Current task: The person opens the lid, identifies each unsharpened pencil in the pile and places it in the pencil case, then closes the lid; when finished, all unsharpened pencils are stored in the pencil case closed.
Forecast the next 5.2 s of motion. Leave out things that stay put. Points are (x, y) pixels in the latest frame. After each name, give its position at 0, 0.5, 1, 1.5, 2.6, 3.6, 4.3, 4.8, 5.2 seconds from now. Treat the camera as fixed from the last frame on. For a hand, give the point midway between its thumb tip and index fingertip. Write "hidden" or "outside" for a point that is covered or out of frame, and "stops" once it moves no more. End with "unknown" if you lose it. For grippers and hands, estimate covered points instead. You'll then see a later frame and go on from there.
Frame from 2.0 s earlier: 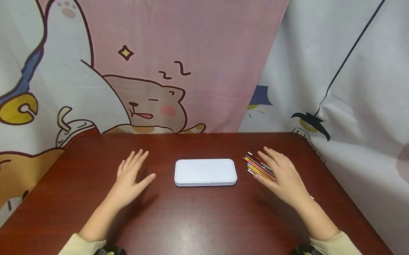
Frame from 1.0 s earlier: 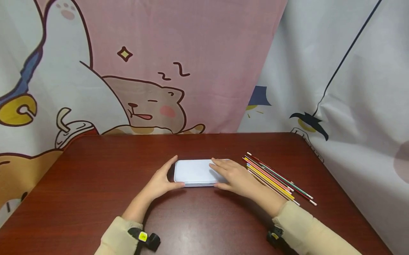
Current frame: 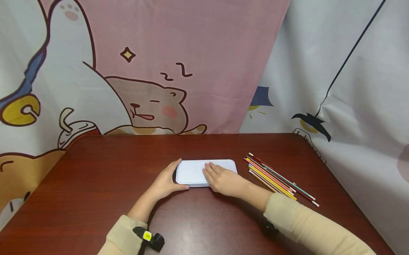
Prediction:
white pencil case: (206, 174) (207, 173) (207, 172) (206, 172) (207, 172) (206, 166) stops
right hand: (210, 175) (211, 176) (213, 173) (219, 176) (227, 163) (227, 143) (226, 139) (234, 138) (247, 148)

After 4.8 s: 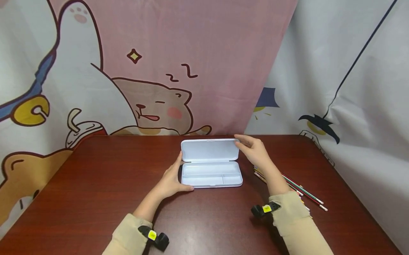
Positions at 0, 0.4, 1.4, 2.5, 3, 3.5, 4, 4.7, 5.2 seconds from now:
yellow striped pencil with white eraser: hidden hidden (281, 194) (278, 194) (275, 185) (258, 176) (237, 170) (216, 168) (212, 170)
right hand: (239, 140) (253, 150) (277, 184) (276, 190) (273, 183) (255, 174) (233, 170) (212, 169) (208, 170)

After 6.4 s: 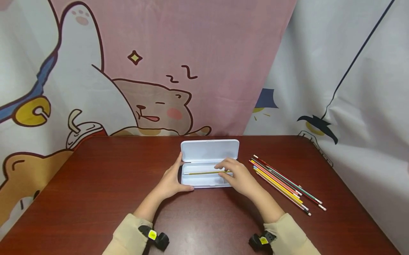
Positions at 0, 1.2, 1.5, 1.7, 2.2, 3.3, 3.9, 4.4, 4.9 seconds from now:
yellow striped pencil: (281, 190) (281, 190) (281, 190) (281, 190) (279, 188) (275, 184) (257, 175) (234, 168) (217, 168)
right hand: (221, 172) (274, 180) (280, 183) (282, 184) (281, 187) (278, 183) (259, 175) (237, 168) (220, 168)

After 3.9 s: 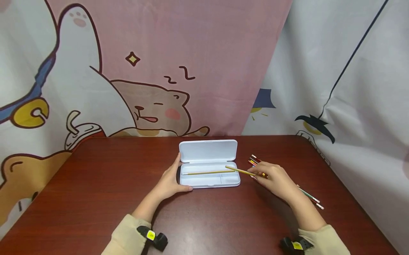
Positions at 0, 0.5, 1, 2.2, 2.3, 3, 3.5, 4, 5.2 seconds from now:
yellow striped pencil: (254, 175) (232, 168) (215, 168) (209, 170) stops
right hand: (257, 175) (235, 168) (218, 168) (211, 169) (211, 169) (220, 171) (243, 177) (269, 183) (283, 189)

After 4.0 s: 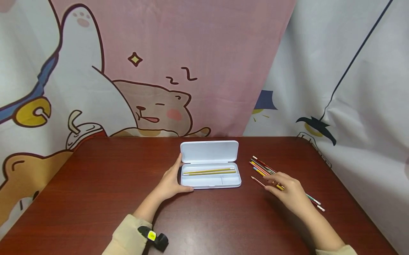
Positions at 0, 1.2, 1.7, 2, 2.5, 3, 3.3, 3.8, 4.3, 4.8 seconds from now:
yellow pencil with blue eraser: (277, 186) (277, 187) (276, 185) (273, 182) (256, 174) (232, 170) (223, 168) (213, 167) stops
right hand: (270, 184) (284, 191) (284, 189) (282, 185) (264, 177) (241, 172) (232, 169) (222, 167) stops

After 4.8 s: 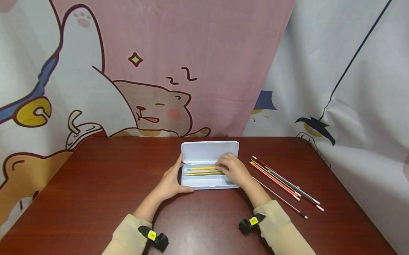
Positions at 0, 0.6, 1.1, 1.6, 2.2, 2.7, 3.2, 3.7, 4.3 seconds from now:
pink striped pencil: (275, 181) (275, 181) (275, 181) (275, 181) (275, 181) (275, 181) (272, 179) (263, 175) (236, 171)
sharpened dark red pencil: (275, 172) (275, 172) (275, 172) (275, 172) (275, 172) (278, 169) (284, 162) stops
right hand: (221, 168) (236, 173) (256, 180) (278, 186) (287, 189) (288, 190) (288, 187) (281, 182) (254, 174)

